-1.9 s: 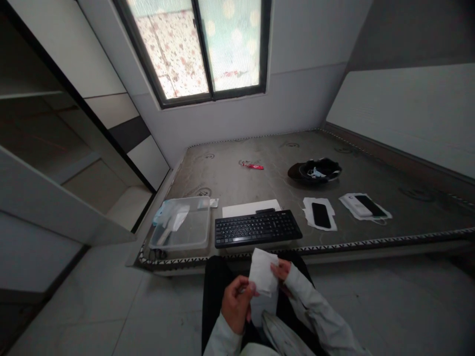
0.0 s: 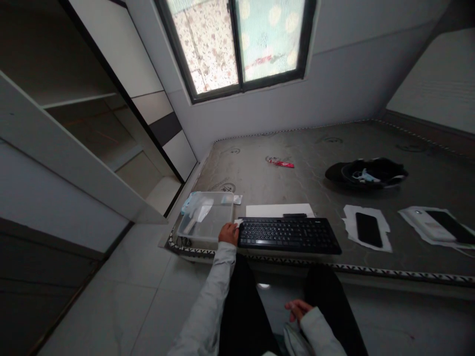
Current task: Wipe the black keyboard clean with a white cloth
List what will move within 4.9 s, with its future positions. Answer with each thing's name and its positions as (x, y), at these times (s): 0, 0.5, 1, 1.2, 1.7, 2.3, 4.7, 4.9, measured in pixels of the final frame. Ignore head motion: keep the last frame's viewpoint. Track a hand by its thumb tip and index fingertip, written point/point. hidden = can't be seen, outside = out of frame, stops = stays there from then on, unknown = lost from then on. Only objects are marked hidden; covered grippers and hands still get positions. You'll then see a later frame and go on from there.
white cloth: (237, 223) (254, 234) (239, 221) (242, 222) (272, 224) (303, 251) (293, 303) (295, 313)
left hand: (236, 229)/(237, 226) (257, 245)/(259, 238) (240, 228)/(239, 221) (248, 230)/(245, 221) (278, 236)/(275, 225) (302, 250)/(305, 245) (287, 297)/(282, 292) (290, 302)/(287, 305)
right hand: (286, 300)/(286, 309) (297, 304)/(291, 312) (300, 307)/(294, 315) (303, 308)/(295, 316) (308, 310)/(299, 318) (316, 301)/(308, 304) (299, 303)/(291, 314) (297, 302)/(290, 301)

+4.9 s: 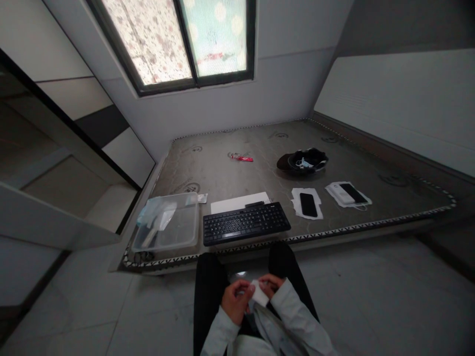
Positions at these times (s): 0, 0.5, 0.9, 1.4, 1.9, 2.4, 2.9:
white cloth: (259, 293) (253, 286) (255, 280) (252, 280) (256, 285) stops
left hand: (254, 285)/(252, 289) (247, 279)/(245, 284) (247, 279)/(249, 279) (251, 283)/(249, 292) (258, 291)/(254, 291) (259, 293)/(254, 295) (258, 293)/(254, 286)
right hand: (260, 283)/(255, 284) (264, 281)/(255, 280) (260, 285)/(259, 276) (262, 281)/(257, 273) (257, 289)/(256, 284) (258, 285)/(257, 283) (257, 289)/(259, 287)

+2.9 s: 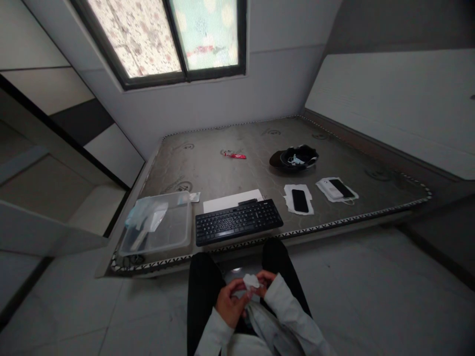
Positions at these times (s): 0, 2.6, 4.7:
white cloth: (252, 282) (222, 205) (222, 205)
left hand: (251, 292)/(248, 285) (208, 212)/(206, 210) (205, 260)/(191, 260)
right hand: (250, 288)/(253, 286) (284, 287)/(277, 275) (280, 252)/(279, 244)

